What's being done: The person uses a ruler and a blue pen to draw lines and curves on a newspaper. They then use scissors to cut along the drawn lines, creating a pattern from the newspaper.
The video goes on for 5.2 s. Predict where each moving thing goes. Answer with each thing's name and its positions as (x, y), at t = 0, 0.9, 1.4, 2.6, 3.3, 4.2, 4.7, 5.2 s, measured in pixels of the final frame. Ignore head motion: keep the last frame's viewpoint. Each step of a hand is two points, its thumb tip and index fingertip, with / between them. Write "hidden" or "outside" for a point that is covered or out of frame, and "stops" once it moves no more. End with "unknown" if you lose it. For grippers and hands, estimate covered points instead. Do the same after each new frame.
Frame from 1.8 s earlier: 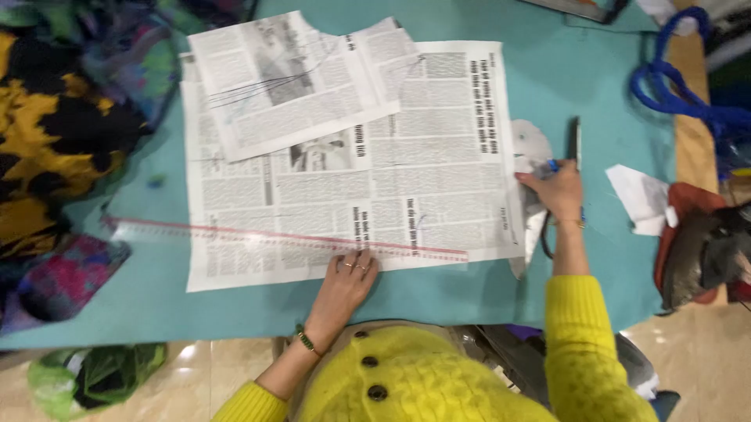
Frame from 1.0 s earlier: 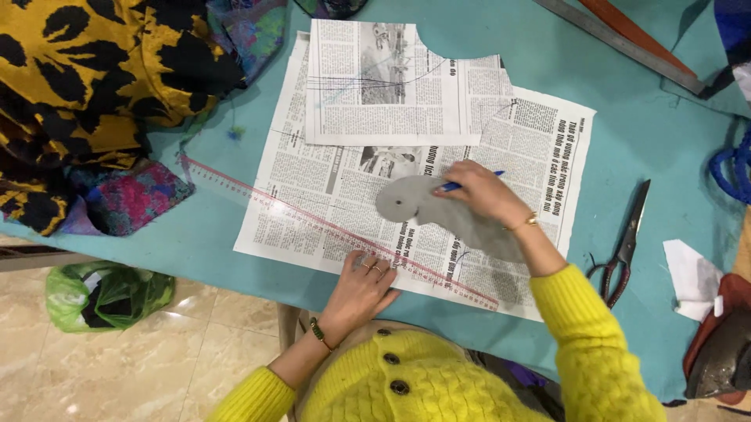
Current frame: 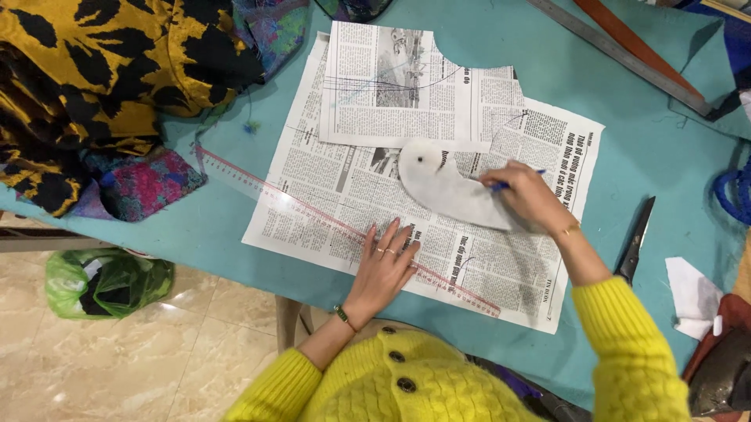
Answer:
grey French curve template: (469, 199) (451, 180) (451, 179) (454, 179) (452, 177) (450, 172) (451, 176) (466, 180)
blue pen: (514, 181) (489, 171) (490, 175) (492, 174) (489, 173) (489, 172) (487, 175) (464, 231)
left hand: (418, 266)/(419, 246) (427, 236)/(413, 194) (430, 242)/(414, 196) (433, 235)/(418, 192) (431, 232)/(415, 189) (432, 231)/(414, 186) (416, 207)/(410, 189) (414, 181)/(439, 172)
right hand: (499, 194)/(485, 186) (457, 170)/(460, 161) (456, 175)/(464, 167) (455, 171)/(463, 165) (454, 170)/(462, 163) (453, 169)/(460, 163) (456, 170)/(460, 163) (498, 223)/(470, 210)

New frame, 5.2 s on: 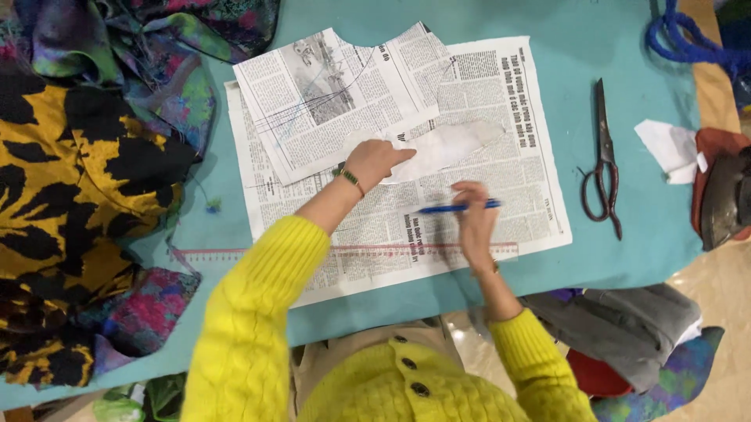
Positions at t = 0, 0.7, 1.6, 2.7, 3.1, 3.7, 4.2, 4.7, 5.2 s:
grey French curve template: (432, 150) (431, 154) (418, 150) (499, 85) stops
clear ruler with red markings: (346, 253) (346, 253) (346, 253) (378, 231) (374, 236) (343, 232) (334, 233) (326, 237) (327, 234)
blue pen: (458, 207) (371, 201) (477, 149) (480, 198) (481, 173) (499, 135) (480, 146) (485, 144) (473, 149)
left hand: (386, 175)/(405, 155) (384, 176)/(422, 153) (395, 174)/(399, 171) (431, 234)/(417, 218) (348, 249)/(342, 245) (321, 246)/(313, 246) (321, 239)/(306, 239) stops
right hand: (485, 188)/(452, 184) (362, 202)/(359, 191) (441, 169)/(445, 132) (449, 231)/(443, 210) (454, 213)/(448, 192) (481, 147)/(478, 134) (468, 153)/(463, 151) (471, 150)/(470, 148) (462, 157)/(459, 155)

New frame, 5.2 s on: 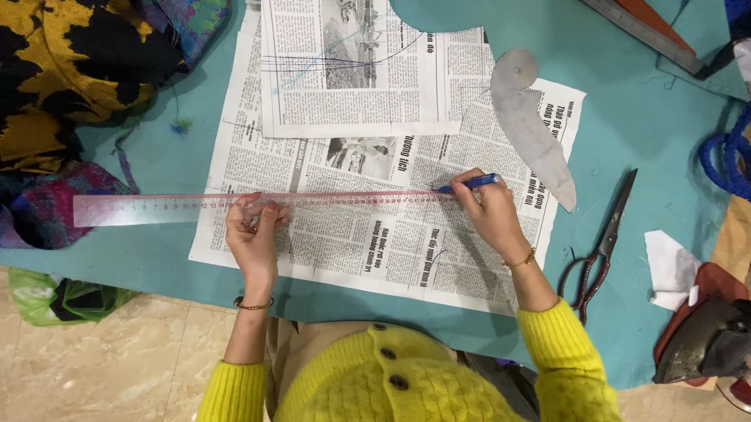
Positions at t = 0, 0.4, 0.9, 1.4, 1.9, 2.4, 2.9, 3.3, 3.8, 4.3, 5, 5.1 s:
clear ruler with red markings: (291, 204) (295, 196) (298, 190) (297, 181) (296, 171) (298, 163) (299, 153) (302, 146) (307, 137) (315, 134) (319, 129) (320, 130)
blue pen: (467, 184) (425, 181) (427, 186) (423, 188) (401, 190) (394, 198) (375, 197) (370, 196) (361, 196) (354, 190) stops
left hand: (270, 208)/(253, 198) (269, 197)/(257, 187) (271, 187)/(263, 179) (272, 175)/(264, 172) (271, 159)/(263, 159) (275, 150)/(266, 149) (281, 138)/(272, 136) (286, 129)/(277, 125) (295, 119)/(284, 116) (301, 113)/(290, 109) (309, 107)/(303, 98) (310, 106)/(304, 97)
right hand: (452, 187)/(450, 185) (411, 186)/(411, 187) (412, 191)/(410, 189) (409, 191)/(406, 189) (387, 191)/(383, 189) (381, 198)/(379, 193) (362, 194)/(361, 190) (359, 192)/(357, 188) (350, 190)/(350, 185) (344, 183)/(343, 178) stops

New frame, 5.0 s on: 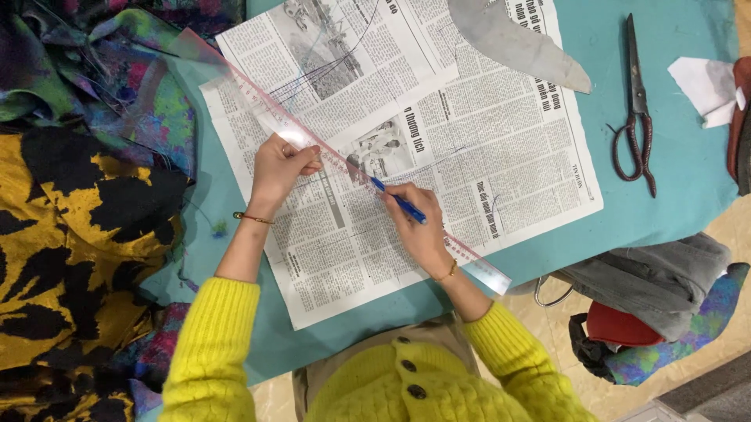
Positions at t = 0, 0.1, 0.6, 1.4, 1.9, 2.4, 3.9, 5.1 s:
clear ruler with red markings: (333, 162) (334, 161) (336, 157) (338, 153) (353, 224) (376, 244) (593, 65) (593, 65)
blue pen: (399, 200) (396, 198) (392, 197) (387, 194) (503, 236) (457, 225) (419, 76) (428, 65)
large newspaper sheet: (404, 147) (404, 147) (404, 147) (404, 147) (404, 147) (404, 147) (398, 180) (375, 207)
cut newspaper pattern piece: (338, 61) (338, 61) (338, 61) (338, 61) (338, 61) (338, 61) (343, 72) outside
left hand: (316, 149)/(305, 144) (316, 148)/(305, 143) (319, 145)/(307, 138) (321, 138)/(314, 136) (296, 213)/(287, 217) (343, 232)/(334, 226) (457, 274)/(456, 266) (467, 308)/(457, 291)
right hand: (386, 199)/(384, 196) (384, 197)/(381, 193) (381, 195)/(378, 192) (372, 191)/(369, 183) (500, 232)/(484, 220) (442, 240)/(440, 229) (418, 90)/(418, 87) (410, 96)/(417, 76)

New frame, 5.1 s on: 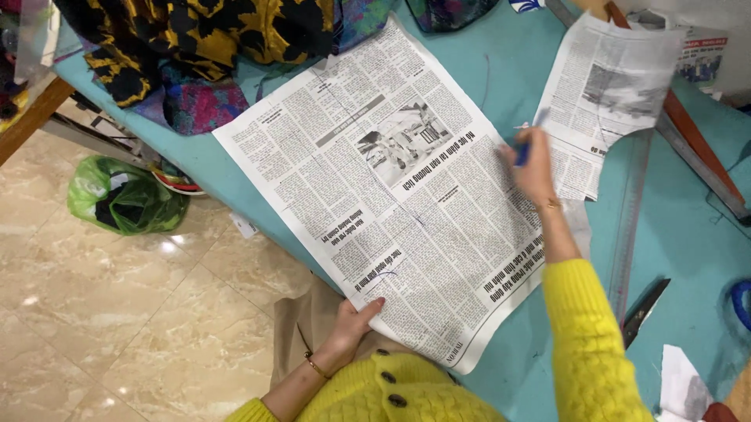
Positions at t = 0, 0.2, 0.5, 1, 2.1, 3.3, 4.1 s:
blue pen: (528, 141) (512, 133) (543, 115) (603, 220) (441, 177) (445, 174) (447, 172)
large newspaper sheet: (399, 193) (398, 194) (411, 192) (415, 210) (409, 208) stops
left hand: (382, 301)/(385, 291) (381, 301)/(384, 289) (362, 276)/(365, 266) (305, 187)/(304, 172) (372, 265)/(394, 211) stops
right hand: (499, 147)/(515, 141) (483, 140)/(499, 133) (515, 125)/(529, 125) (561, 218)/(590, 225) (422, 171)/(426, 172) (428, 165)/(431, 168) (430, 163)/(433, 166)

